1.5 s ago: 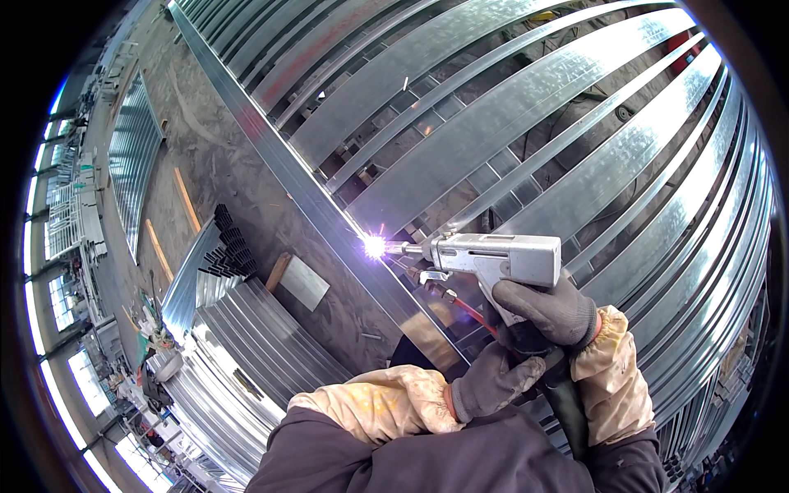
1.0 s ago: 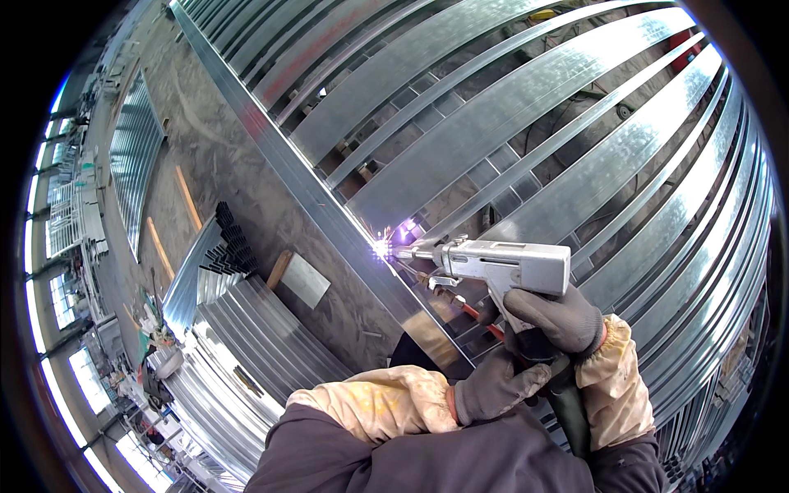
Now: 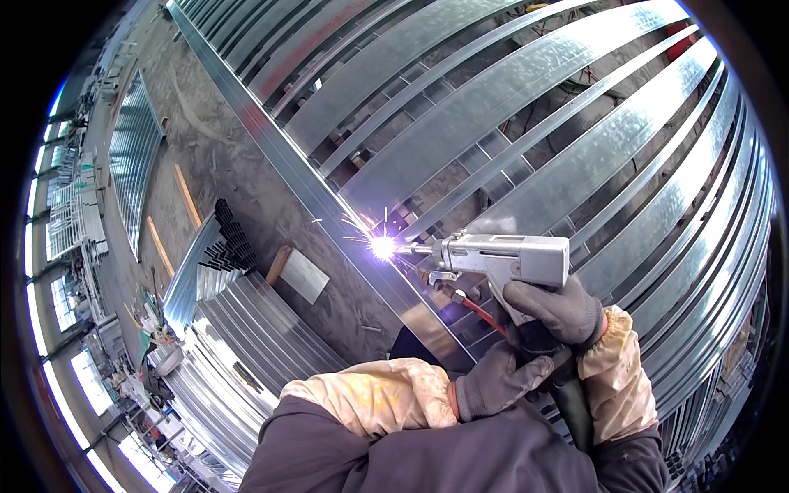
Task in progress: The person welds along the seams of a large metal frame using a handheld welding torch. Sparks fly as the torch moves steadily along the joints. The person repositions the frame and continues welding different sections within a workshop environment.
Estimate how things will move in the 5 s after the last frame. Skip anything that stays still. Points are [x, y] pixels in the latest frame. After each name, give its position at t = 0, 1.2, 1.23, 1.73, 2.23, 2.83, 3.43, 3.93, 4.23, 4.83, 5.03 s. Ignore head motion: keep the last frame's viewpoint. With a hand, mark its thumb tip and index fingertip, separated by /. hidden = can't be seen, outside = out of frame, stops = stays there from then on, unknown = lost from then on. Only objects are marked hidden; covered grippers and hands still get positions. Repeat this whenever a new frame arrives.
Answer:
silver handheld laser welding torch: [504, 261] [510, 272] [510, 272] [522, 287] [525, 293] [527, 296] [529, 302] [532, 306] [534, 309] [537, 315] [538, 316]
left hand: [549, 361]/[564, 354] [558, 371]/[566, 354] [558, 371]/[565, 353] [561, 381]/[573, 372] [566, 386]/[575, 369] [565, 387]/[573, 370] [568, 392]/[570, 370] [570, 394]/[575, 370] [569, 397]/[576, 375] [574, 400]/[580, 380] [571, 402]/[576, 383]
right hand: [511, 287]/[497, 289] [519, 298]/[503, 288] [518, 299]/[504, 288] [528, 315]/[511, 296] [534, 321]/[516, 306] [532, 325]/[517, 314] [536, 334]/[521, 327] [538, 338]/[522, 326] [541, 342]/[526, 333] [543, 347]/[529, 339] [545, 349]/[532, 344]

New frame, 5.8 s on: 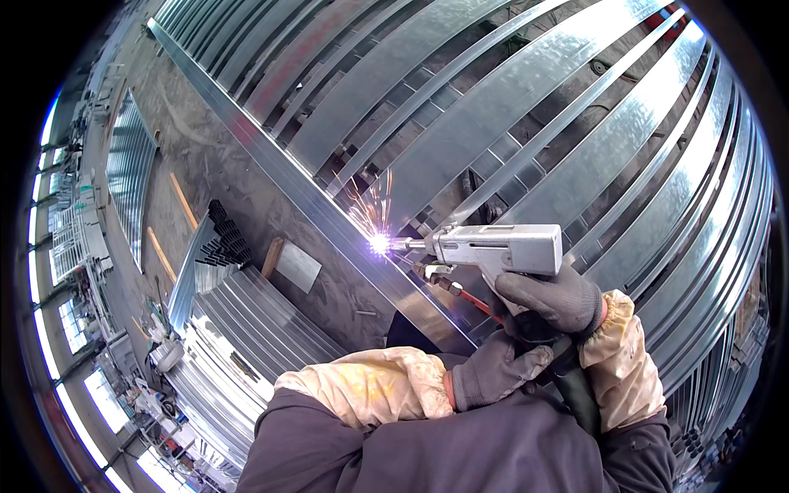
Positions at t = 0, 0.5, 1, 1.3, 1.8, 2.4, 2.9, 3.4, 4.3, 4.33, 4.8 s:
silver handheld laser welding torch: [496, 250] [499, 254] [513, 269] [515, 270] [516, 272] [521, 277] [522, 281] [532, 294] [536, 301] stops
left hand: [550, 347]/[564, 341] [552, 354]/[556, 346] [559, 364]/[556, 373] [562, 368]/[568, 354] [563, 368]/[564, 346] [564, 373]/[566, 354] [560, 375]/[564, 364] [566, 383]/[568, 375] [574, 386]/[575, 372] stops
right hand: [502, 280]/[491, 284] [506, 289]/[491, 282] [520, 300]/[503, 297] [524, 300]/[510, 305] [525, 305]/[514, 312] [530, 313]/[515, 309] [533, 315]/[517, 314] [540, 327]/[524, 323] [545, 335]/[532, 333] stops

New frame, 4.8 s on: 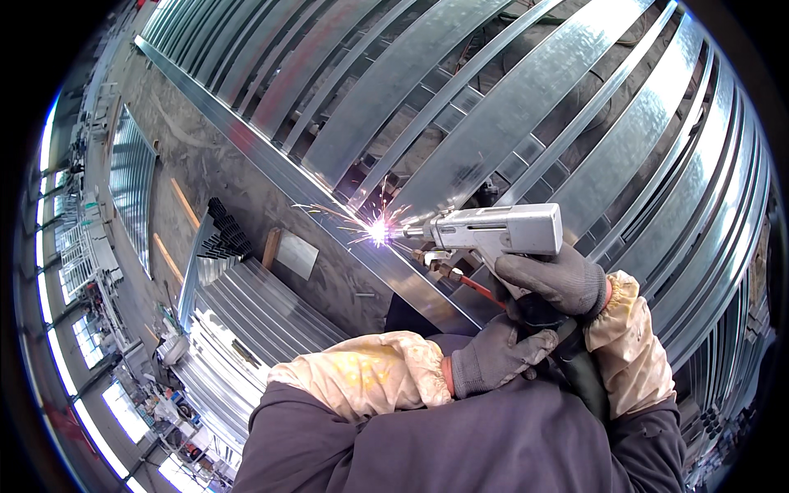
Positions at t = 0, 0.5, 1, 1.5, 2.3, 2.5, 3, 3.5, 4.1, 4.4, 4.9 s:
silver handheld laser welding torch: [494, 233] [499, 239] [506, 244] [512, 251] [521, 260] [522, 262] [525, 267] [550, 280] [534, 266] [502, 229] [494, 230]
left hand: [554, 337]/[559, 325] [557, 339]/[563, 324] [556, 346]/[563, 332] [564, 348]/[569, 333] [567, 356]/[570, 339] [567, 356]/[569, 346] [569, 361]/[570, 353] [573, 382]/[571, 372] [574, 377]/[576, 371] [551, 326]/[547, 340] [550, 324]/[548, 329]
right hand: [503, 264]/[493, 268] [507, 270]/[499, 279] [514, 277]/[500, 273] [519, 282]/[506, 280] [528, 293]/[516, 293] [531, 296]/[517, 296] [535, 303]/[521, 305] [562, 319]/[539, 305] [546, 294]/[523, 293] [514, 248]/[496, 259] [507, 249]/[496, 261]

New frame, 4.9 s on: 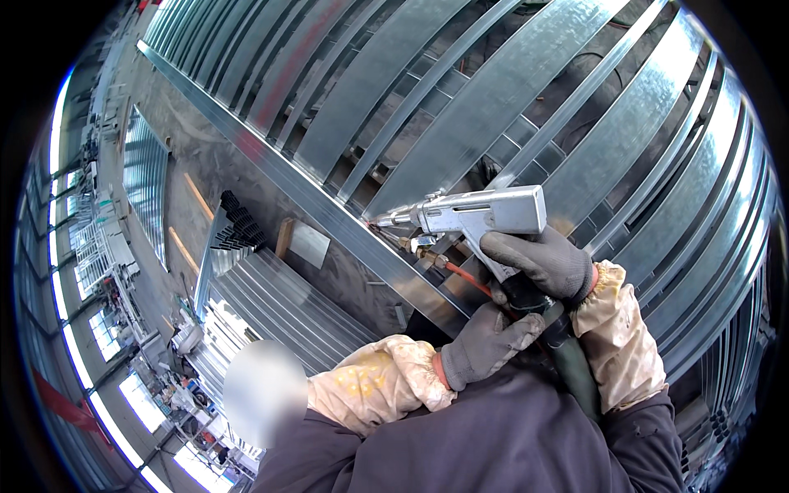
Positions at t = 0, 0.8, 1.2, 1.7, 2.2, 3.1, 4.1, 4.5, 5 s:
silver handheld laser welding torch: [477, 218] [481, 220] [485, 224] [503, 232] [545, 271] [533, 271] [539, 282] [555, 286] [560, 293]
left hand: [538, 318]/[538, 323] [541, 322]/[543, 321] [545, 327]/[555, 315] [560, 339]/[564, 343] [589, 362]/[581, 376] [579, 361]/[577, 367] [584, 370]/[579, 375] [596, 376]/[585, 384] [603, 376]/[599, 381]
right hand: [486, 238]/[479, 250] [489, 242]/[479, 252] [494, 248]/[488, 262] [515, 260]/[496, 261] [559, 296]/[539, 295] [543, 297]/[531, 310] [548, 312]/[537, 318] [566, 315]/[546, 305] [569, 323]/[551, 326]

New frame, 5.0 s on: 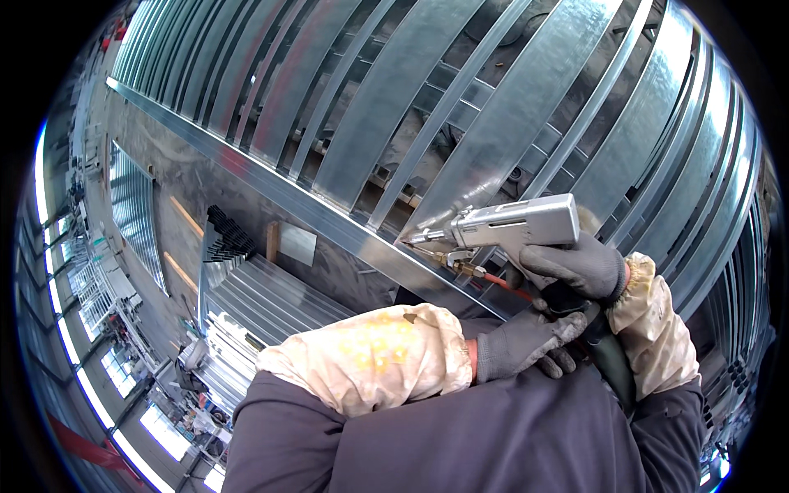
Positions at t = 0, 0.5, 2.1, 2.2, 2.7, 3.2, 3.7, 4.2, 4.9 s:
silver handheld laser welding torch: [515, 228] [511, 229] [527, 249] [528, 250] [532, 256] [537, 260] [541, 266] [545, 273] [550, 282]
left hand: [584, 315]/[587, 325] [575, 316]/[580, 320] [588, 332]/[587, 341] [586, 334]/[585, 345] [586, 342]/[582, 348] [587, 346]/[584, 356] [592, 353]/[589, 354] [598, 353]/[591, 361] [600, 363]/[590, 379]
right hand: [524, 253]/[510, 263] [520, 256]/[511, 263] [536, 274]/[524, 281] [536, 276]/[524, 280] [542, 284]/[529, 289] [546, 289]/[531, 288] [549, 297]/[534, 293] [552, 307]/[536, 298] [556, 317]/[540, 302]

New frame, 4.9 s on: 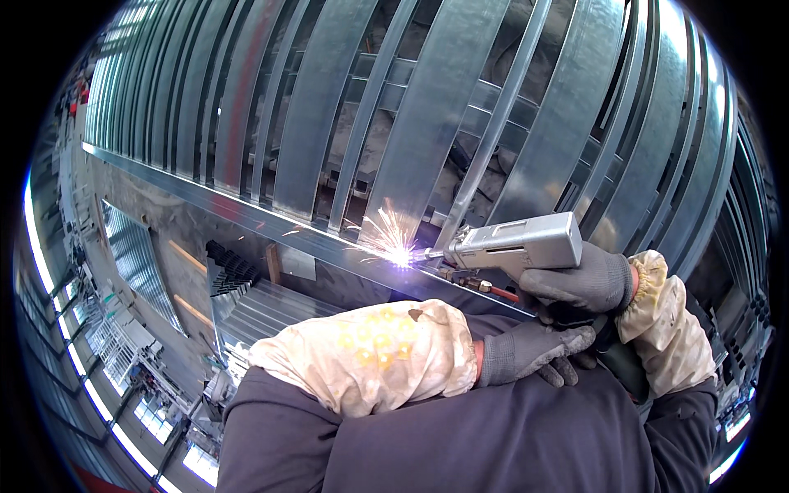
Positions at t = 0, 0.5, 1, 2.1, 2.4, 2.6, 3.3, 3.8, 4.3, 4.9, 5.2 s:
silver handheld laser welding torch: [518, 248] [530, 259] [717, 340] outside outside outside hidden hidden [672, 270] [569, 254] [552, 248]
left hand: [593, 327]/[591, 346] [595, 348]/[590, 363] [525, 388]/[542, 378] [496, 293]/[502, 290] [482, 273]/[481, 259] [582, 350]/[589, 338] [698, 431]/[714, 411] [722, 420]/[732, 401] [686, 336]/[684, 325] [650, 318]/[650, 311] [644, 314]/[642, 307]
right hand: [525, 284]/[511, 271] [535, 298]/[521, 284] [703, 417]/[696, 334] unknown

